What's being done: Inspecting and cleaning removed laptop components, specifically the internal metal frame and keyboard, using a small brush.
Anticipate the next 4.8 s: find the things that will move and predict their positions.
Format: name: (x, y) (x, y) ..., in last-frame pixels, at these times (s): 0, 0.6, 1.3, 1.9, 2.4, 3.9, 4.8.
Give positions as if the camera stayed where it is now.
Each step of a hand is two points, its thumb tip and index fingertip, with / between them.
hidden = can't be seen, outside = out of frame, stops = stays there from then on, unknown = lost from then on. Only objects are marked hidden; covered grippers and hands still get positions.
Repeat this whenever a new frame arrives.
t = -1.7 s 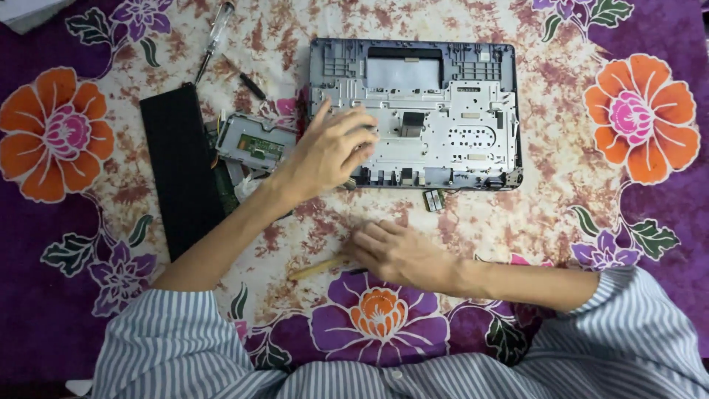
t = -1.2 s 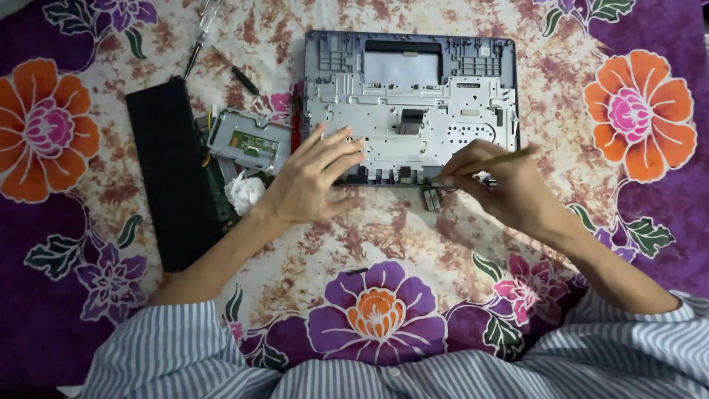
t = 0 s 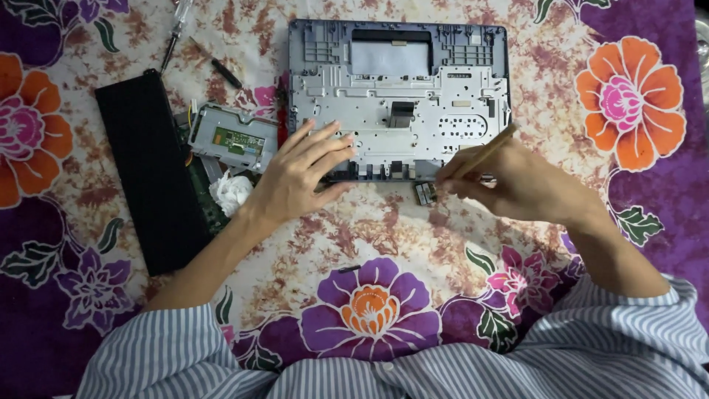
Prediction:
small wooden-handled brush: (479, 156) (500, 145) (497, 183) (511, 173) (517, 146) (515, 138) (503, 111)
right hand: (449, 182)/(443, 184) (459, 171)/(450, 172) (468, 189)/(455, 177) (472, 184)/(458, 174) (482, 161)/(472, 154) (498, 158)/(488, 158) (491, 142)/(494, 149)

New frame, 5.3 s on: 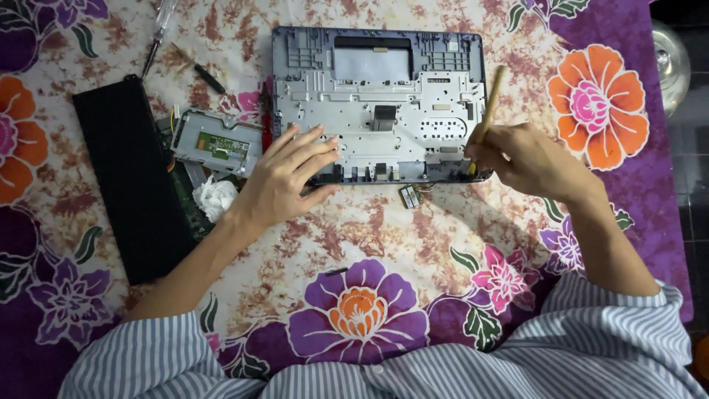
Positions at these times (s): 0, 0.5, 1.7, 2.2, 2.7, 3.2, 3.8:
small wooden-handled brush: (486, 120) (481, 159) (455, 168) (434, 170) (423, 175) (406, 171) (374, 133)
right hand: (478, 151)/(473, 154) (457, 171)/(452, 170) (419, 175)/(411, 179) (408, 180)/(400, 181) (395, 186)/(389, 190) (383, 184)/(380, 187) (360, 168)/(367, 175)

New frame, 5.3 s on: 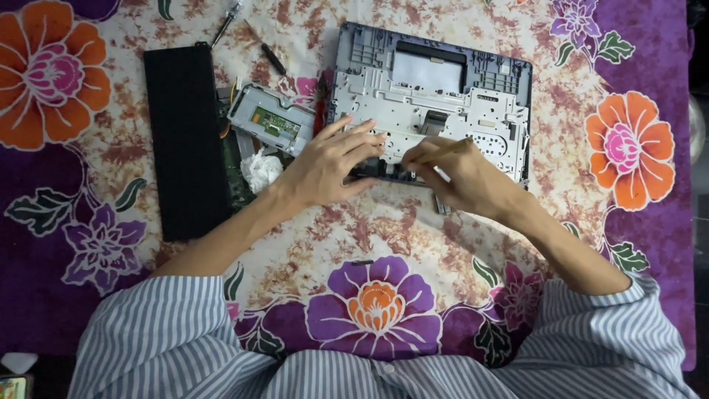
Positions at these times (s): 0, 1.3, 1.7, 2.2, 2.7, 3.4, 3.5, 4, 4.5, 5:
small wooden-handled brush: (439, 154) (419, 137) (409, 138) (388, 126) (413, 118) (419, 116) (422, 108) (377, 110) (380, 101) (373, 134)
left hand: (383, 182)/(379, 155) (351, 177)/(349, 184) (351, 177)/(348, 185) (349, 173)/(348, 185) (350, 174)/(349, 183) (352, 177)/(346, 187) stops
right hand: (411, 170)/(410, 175) (393, 152)/(390, 154) (384, 152)/(383, 155) (365, 149)/(366, 153) (384, 142)/(380, 148) (394, 138)/(388, 145) (390, 139)/(381, 149) (351, 128)/(346, 135) (353, 129)/(351, 139) (351, 152)/(352, 161)

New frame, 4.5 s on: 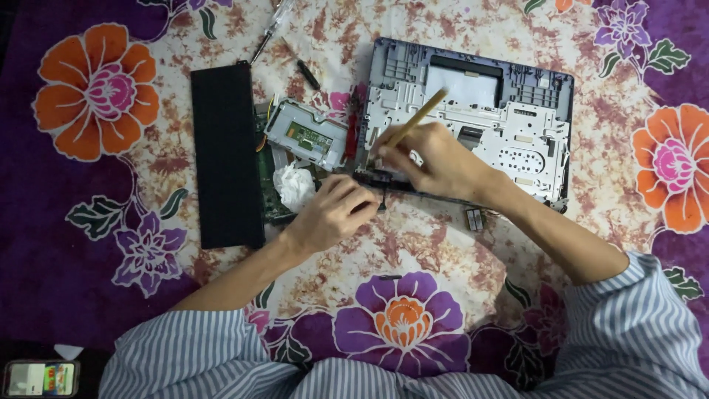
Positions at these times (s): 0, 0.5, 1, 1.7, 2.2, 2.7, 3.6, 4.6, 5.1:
small wooden-handled brush: (409, 125) (400, 159) (418, 140) (413, 154) (430, 151) (424, 145) (476, 152) (449, 128) (423, 104)
left hand: (378, 202)/(370, 210) (378, 203)/(371, 210) (374, 199)/(369, 209) (374, 199)/(368, 211) (374, 199)/(368, 206) (376, 195)/(383, 189) (382, 196)/(387, 193) (415, 210)/(420, 181) (409, 200)/(417, 181)
right hand: (381, 154)/(377, 163) (378, 177)/(378, 186) (386, 171)/(382, 179) (391, 179)/(390, 183) (407, 174)/(407, 181) (406, 170)/(408, 178) (446, 176)/(441, 187) (414, 143)/(407, 157) (379, 125)/(375, 133)

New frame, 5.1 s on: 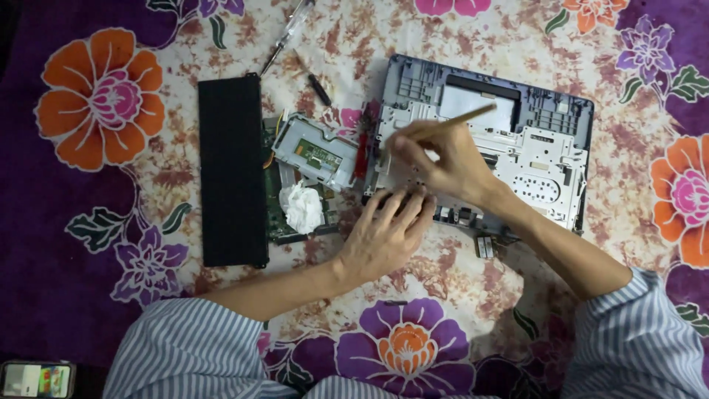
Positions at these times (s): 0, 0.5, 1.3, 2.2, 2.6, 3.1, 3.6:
small wooden-handled brush: (442, 126) (431, 153) (431, 145) (442, 139) (433, 143) (445, 129) (436, 109)
left hand: (421, 222)/(430, 203) (421, 219)/(428, 207) (425, 223)/(435, 205) (404, 89)/(402, 48) (394, 82)/(398, 44) (391, 79)/(396, 45) (385, 75)/(398, 45)
right hand: (395, 146)/(389, 153) (390, 159)/(383, 158) (394, 162)/(389, 172) (404, 154)/(391, 156) (399, 156)/(388, 156) (411, 143)/(402, 148) (400, 127)/(389, 128)

